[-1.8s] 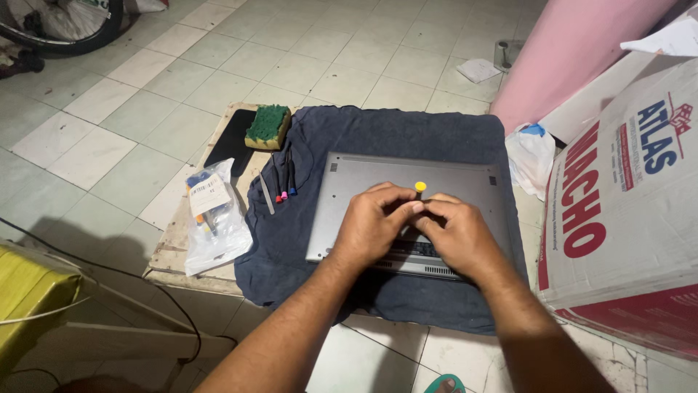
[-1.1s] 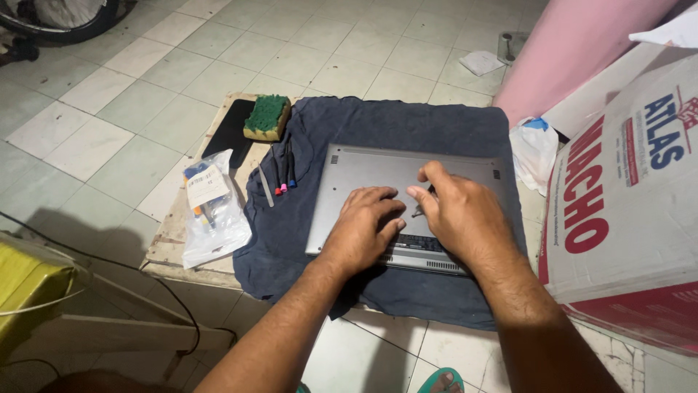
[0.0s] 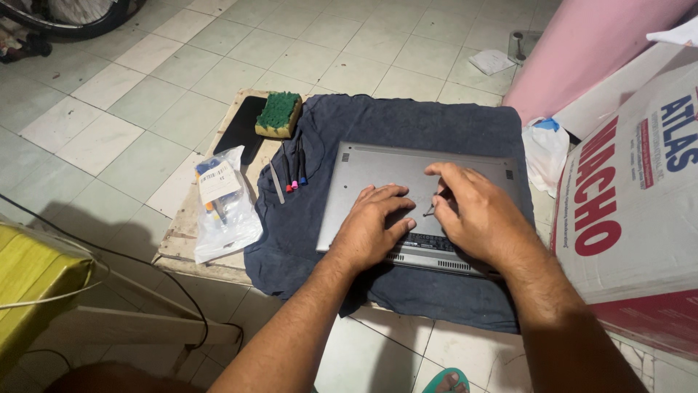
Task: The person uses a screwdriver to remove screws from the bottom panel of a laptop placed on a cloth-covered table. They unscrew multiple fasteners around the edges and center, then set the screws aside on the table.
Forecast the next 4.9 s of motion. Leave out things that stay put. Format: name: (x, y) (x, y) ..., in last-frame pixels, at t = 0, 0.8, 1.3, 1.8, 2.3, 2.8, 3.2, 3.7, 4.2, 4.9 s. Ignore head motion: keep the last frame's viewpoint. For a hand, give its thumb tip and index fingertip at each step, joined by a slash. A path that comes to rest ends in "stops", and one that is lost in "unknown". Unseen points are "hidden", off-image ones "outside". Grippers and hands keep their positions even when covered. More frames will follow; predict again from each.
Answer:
right hand: (434, 198)/(433, 171) (436, 190)/(442, 180) (434, 193)/(441, 181) (436, 192)/(441, 180) (439, 199)/(440, 178) (442, 198)/(436, 176) (440, 193)/(441, 176) (438, 194)/(441, 174) (440, 194)/(443, 178) (441, 193)/(444, 181)

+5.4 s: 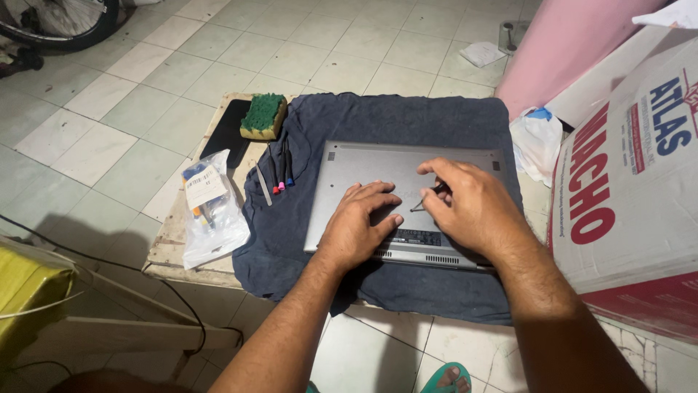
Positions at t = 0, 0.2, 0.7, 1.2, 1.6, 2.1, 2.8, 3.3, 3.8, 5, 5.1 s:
black precision screwdriver with yellow cap: (434, 191) (436, 190) (437, 191) (436, 188) (432, 190) (432, 192) (432, 190) (443, 185) (457, 185) (455, 206) (450, 203)
left hand: (401, 220)/(399, 203) (400, 219)/(399, 202) (400, 218)/(399, 201) (404, 217)/(403, 202) (407, 214)/(408, 205) (409, 214)/(410, 205) (409, 208)/(409, 206) (407, 210)/(411, 204) (408, 206)/(411, 200) (359, 199)/(357, 187) (353, 199)/(352, 187)
right hand: (423, 192)/(422, 170) (424, 190)/(425, 169) (425, 189)/(427, 170) (429, 192)/(423, 167) (421, 191)/(418, 167) (421, 190)/(420, 170) (420, 186)/(422, 167) (434, 178)/(437, 162) (449, 177)/(454, 162) (456, 206)/(454, 198) (449, 207)/(451, 197)

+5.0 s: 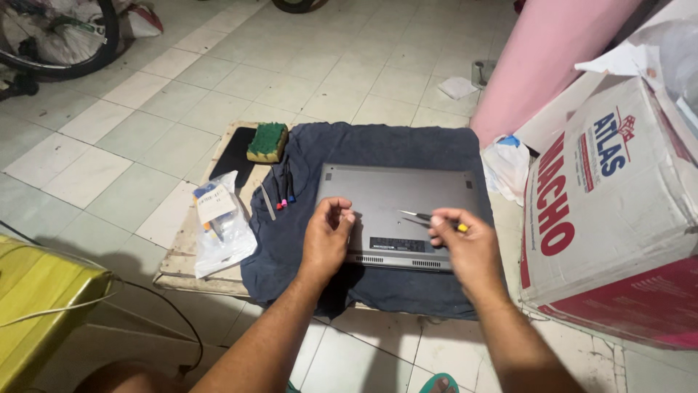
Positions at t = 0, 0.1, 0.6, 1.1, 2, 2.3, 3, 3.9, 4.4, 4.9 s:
black precision screwdriver with yellow cap: (434, 219) (430, 217) (427, 212) (429, 210) (429, 221) (431, 224) (425, 214) (333, 235) stops
left hand: (352, 215)/(349, 204) (347, 215)/(345, 204) (332, 220)/(344, 202) (332, 216)/(341, 207) (310, 152)/(308, 154) (315, 155)/(313, 155) (311, 200)/(317, 193) (312, 249)/(321, 232) (317, 255)/(321, 233) (322, 258)/(321, 233)
right hand: (434, 220)/(433, 213) (429, 220)/(430, 212) (430, 217)/(429, 209) (433, 217)/(432, 209) (433, 224)/(429, 218) (435, 227)/(432, 220) (431, 217)/(427, 212) (331, 236)/(337, 233) stops

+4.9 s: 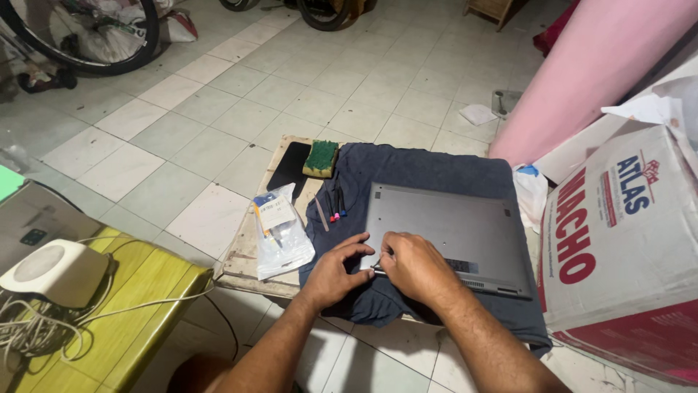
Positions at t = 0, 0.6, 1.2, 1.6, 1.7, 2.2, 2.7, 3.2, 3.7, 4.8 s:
left hand: (372, 276)/(372, 252) (373, 276)/(371, 248) (374, 277)/(373, 248) (373, 277)/(372, 247) (373, 277)/(373, 248) (373, 277)/(373, 249) (373, 277)/(372, 250) (372, 277)/(373, 252) (372, 262)/(376, 257) (370, 279)/(365, 247)
right hand: (385, 256)/(388, 255) (380, 252)/(385, 252) (368, 250)/(389, 252) (370, 250)/(387, 251) (369, 250)/(386, 250) (370, 260)/(381, 247) (366, 251)/(384, 253) (370, 260)/(379, 255) (368, 254)/(382, 254) (363, 255)/(382, 252)

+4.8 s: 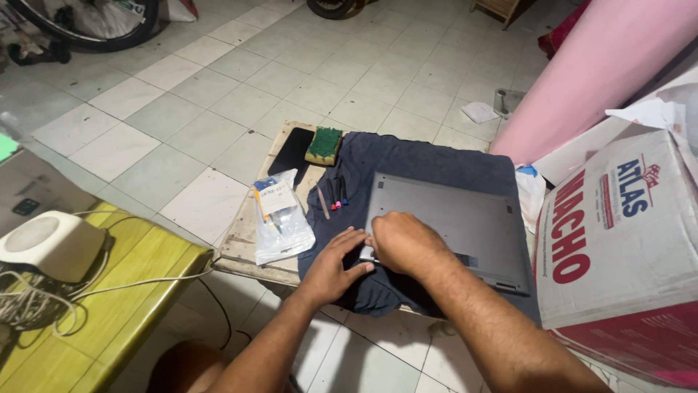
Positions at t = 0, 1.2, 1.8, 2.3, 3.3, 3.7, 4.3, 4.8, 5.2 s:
left hand: (372, 268)/(367, 236) (369, 258)/(371, 240) (374, 249)/(375, 235) (374, 247)/(369, 248) (374, 249)/(370, 247) (376, 244)/(374, 237) (376, 250)/(368, 242) (380, 248)/(372, 241) (381, 252)/(372, 243)
right hand: (367, 244)/(386, 241) (362, 238)/(371, 227) (355, 232)/(371, 223) (352, 226)/(370, 223) (358, 227)/(374, 225) (365, 224)/(379, 224) (359, 227)/(371, 227) (365, 222)/(378, 223) (365, 221)/(377, 221)

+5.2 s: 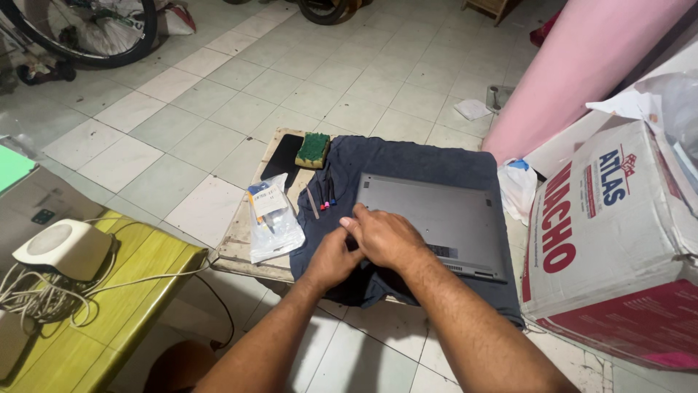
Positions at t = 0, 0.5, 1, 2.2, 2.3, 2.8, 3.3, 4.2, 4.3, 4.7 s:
right hand: (346, 220)/(360, 219) (340, 227)/(350, 197) (367, 230)/(366, 218) (362, 228)/(359, 217) stops

